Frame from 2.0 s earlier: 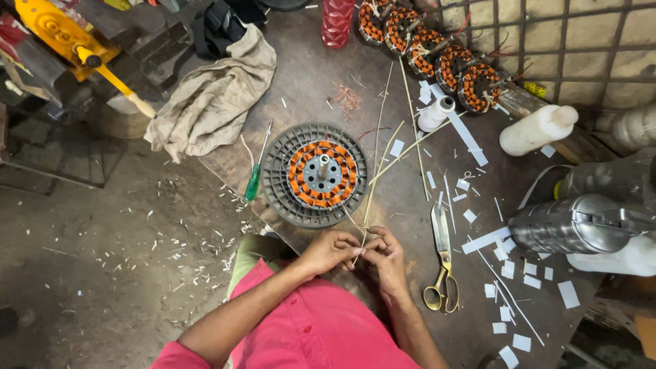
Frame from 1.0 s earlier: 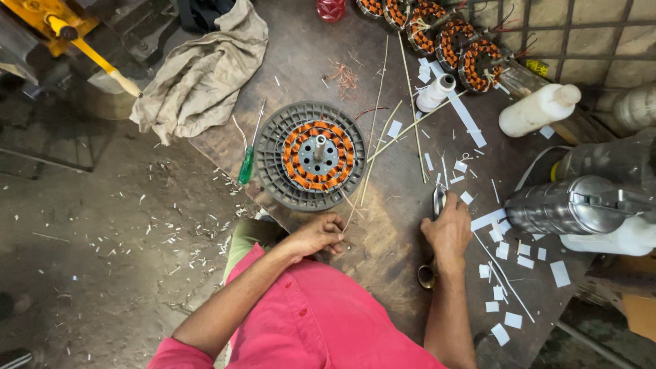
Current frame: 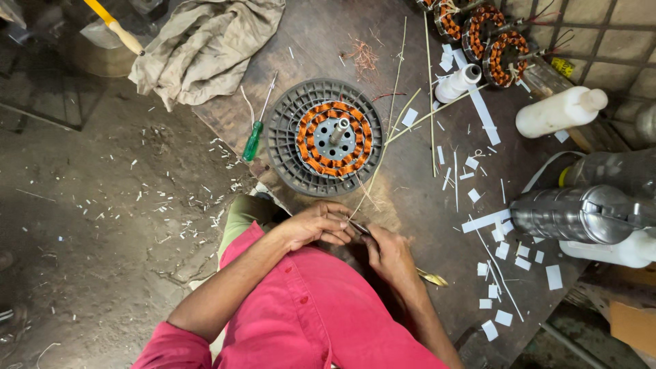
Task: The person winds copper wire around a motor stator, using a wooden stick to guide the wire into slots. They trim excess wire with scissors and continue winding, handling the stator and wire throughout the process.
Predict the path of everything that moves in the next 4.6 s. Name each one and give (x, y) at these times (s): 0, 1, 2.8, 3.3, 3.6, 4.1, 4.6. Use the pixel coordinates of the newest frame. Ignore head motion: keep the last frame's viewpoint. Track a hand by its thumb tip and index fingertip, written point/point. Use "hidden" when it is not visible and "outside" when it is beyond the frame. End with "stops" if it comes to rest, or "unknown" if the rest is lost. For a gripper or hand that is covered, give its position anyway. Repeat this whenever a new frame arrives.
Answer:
brass-handled scissors: (400, 259) (401, 259) hidden hidden hidden (424, 245) (424, 245)
long thin cream stick: (391, 123) (389, 92) stops
left hand: (346, 225)/(356, 216) (342, 225)/(352, 208) (247, 203)/(248, 187) (252, 204)/(251, 189) (253, 214)/(250, 197) (254, 217)/(259, 208) (335, 254)/(336, 241)

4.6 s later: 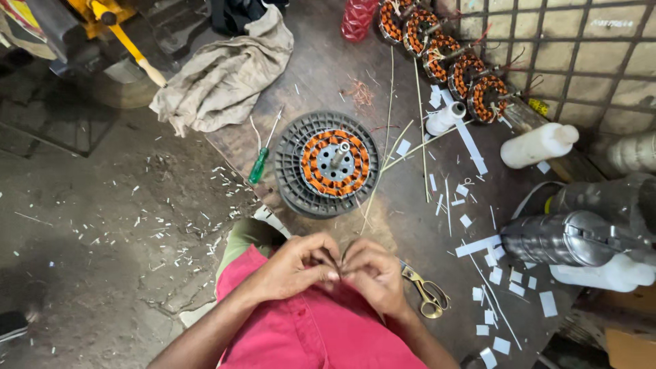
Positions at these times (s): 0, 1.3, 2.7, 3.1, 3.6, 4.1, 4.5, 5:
copper-wound motor stator: (334, 163) (344, 189) (340, 172) (344, 183) stops
black ribbed plastic spool: (326, 164) (333, 189) (318, 166) (328, 182) stops
short cream sleeve piece: (339, 273) hidden hidden (389, 221) (386, 223) (384, 222) (380, 220) (376, 216)
left hand: (334, 269)/(334, 257) (306, 206)/(307, 188) (366, 208)/(371, 205) (364, 222)/(373, 211) (363, 221)/(370, 209) (362, 220)/(369, 211) (361, 219)/(368, 209) (365, 216)/(369, 205)
right hand: (353, 271)/(353, 268) (388, 202)/(388, 202) (385, 210)/(380, 207) (395, 224)/(399, 222) (390, 225)/(400, 226) (387, 223)/(396, 226) (380, 219)/(387, 221) (376, 220)/(381, 217)

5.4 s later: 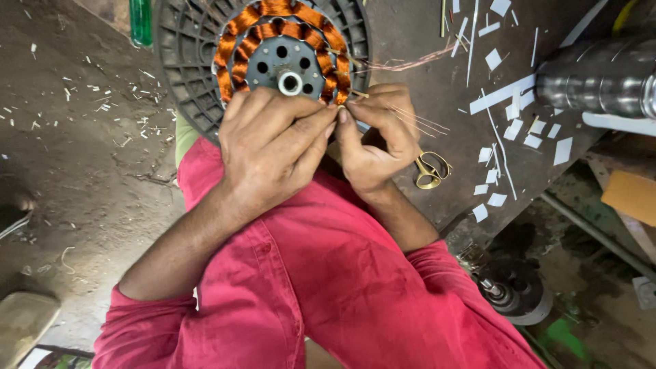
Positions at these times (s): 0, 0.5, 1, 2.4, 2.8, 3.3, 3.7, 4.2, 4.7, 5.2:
copper-wound motor stator: (282, 62) (299, 67) (312, 75) (305, 88) (308, 89) (296, 70) (247, 73) (261, 56) stops
black ribbed plastic spool: (262, 56) (279, 63) (292, 68) (289, 77) (289, 72) (298, 50) (246, 43) (260, 34) stops
brass-handled scissors: (418, 161) (418, 161) (418, 161) (418, 161) (418, 161) (418, 161) (418, 161) (418, 161) (418, 161) (410, 193)
short cream sleeve piece: hidden hidden hidden hidden hidden hidden (520, 0) (480, 70) (381, 181) (363, 153)
left hand: (329, 124)/(329, 112) (325, 127)/(330, 112) (315, 122)/(331, 109) (309, 161)/(315, 129) (278, 135)/(190, 35) (268, 161)/(174, 106) (279, 144)/(117, 105) (275, 161)/(186, 161) (367, 168)/(365, 160) (332, 122)/(341, 120)
right hand: (341, 108)/(349, 106) (333, 118)/(347, 107) (343, 125)/(344, 109) (364, 116)/(369, 91) (359, 160)/(410, 107) (374, 88)/outside (297, 153)/(330, 80) (470, 71)/(479, 61) (385, 174)/(387, 166) (378, 189)/(375, 159)

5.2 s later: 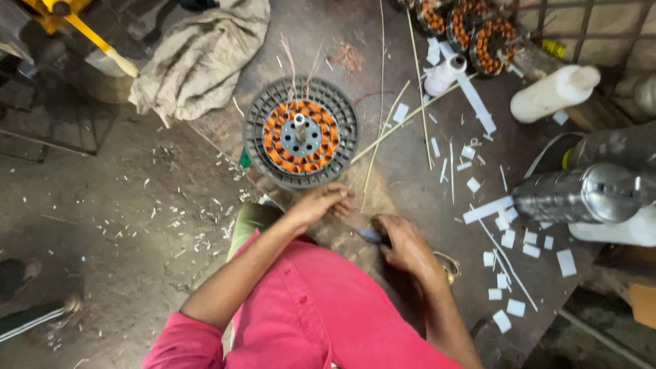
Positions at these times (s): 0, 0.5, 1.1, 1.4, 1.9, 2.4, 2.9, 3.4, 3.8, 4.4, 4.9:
copper-wound motor stator: (300, 136) (300, 136) (300, 136) (300, 136) (300, 136) (300, 136) (295, 122) (282, 99) (270, 97) (271, 94) (276, 84)
black ribbed plastic spool: (300, 132) (300, 132) (300, 132) (300, 132) (300, 132) (300, 132) (294, 115) (282, 95) (270, 95) (272, 95) (276, 79)
brass-handled scissors: (410, 254) (410, 240) (402, 231) (402, 236) (429, 240) stops
short cream sleeve piece: (361, 199) (351, 184) (370, 194) (369, 199) hidden hidden hidden hidden hidden hidden hidden
left hand: (345, 193)/(353, 195) (342, 190)/(350, 194) (356, 200)/(363, 208) (362, 205)/(369, 212) (356, 220)/(353, 234) (289, 186)/(289, 184) (282, 179)/(263, 149) (294, 151)/(299, 130) (307, 147)/(302, 133) (297, 143)/(300, 134) (306, 139)/(303, 119)
right hand: (380, 244)/(376, 218) (389, 232)/(389, 212) (378, 211)/(376, 204) (380, 217)/(378, 206) (391, 227)/(395, 209) (357, 198)/(356, 199) (345, 133)/(345, 135) (314, 153)/(304, 144) (360, 9)/(364, 10) unknown

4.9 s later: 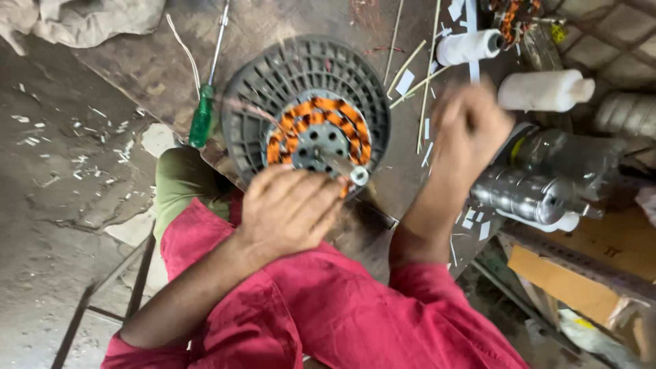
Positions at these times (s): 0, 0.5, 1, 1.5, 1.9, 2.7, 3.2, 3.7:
copper-wound motor stator: (320, 146) (335, 177) (333, 175) (323, 176) (321, 183) (317, 182) (319, 183) (310, 184)
black ribbed plastic spool: (308, 118) (326, 148) (324, 150) (314, 159) (312, 171) (308, 172) (307, 173) (298, 170)
short cream sleeve piece: hidden hidden hidden (369, 205) (367, 201) (366, 201) (365, 197) (351, 191)
left hand: (338, 202)/(340, 180) (337, 218)/(347, 192) (331, 209)/(341, 209) (331, 209)/(339, 209) (331, 213)/(336, 212) (332, 210)/(336, 210) (336, 210)/(338, 210) (332, 213)/(334, 207)
right hand: (450, 99)/(446, 111) (347, 206)/(354, 197) (339, 213)/(346, 216) (378, 207)/(377, 193) (373, 206)/(382, 195) (372, 205)/(380, 194) (364, 201)/(378, 194) (354, 192)/(362, 191)

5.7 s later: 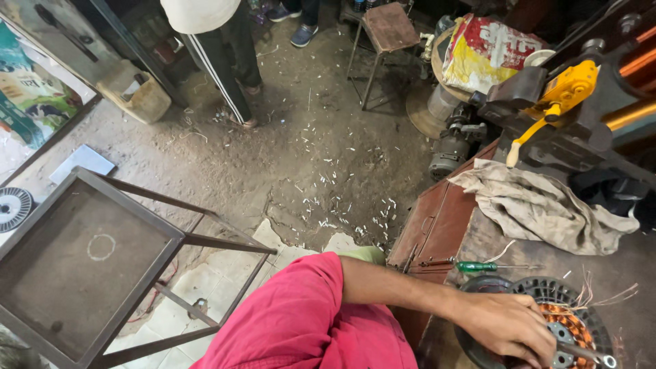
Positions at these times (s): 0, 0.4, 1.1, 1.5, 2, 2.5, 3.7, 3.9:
copper-wound motor stator: (562, 338) (563, 339) (557, 349) (547, 349) (543, 356) (548, 332) (576, 355) (574, 358)
black ribbed plastic spool: (543, 323) (546, 325) (525, 337) stops
left hand: outside outside/(536, 366) (476, 339)/(497, 334) (355, 283)/(357, 275) (348, 285)/(347, 281) (343, 289)/(342, 287) (353, 282)/(352, 279) (370, 271)/(367, 265)

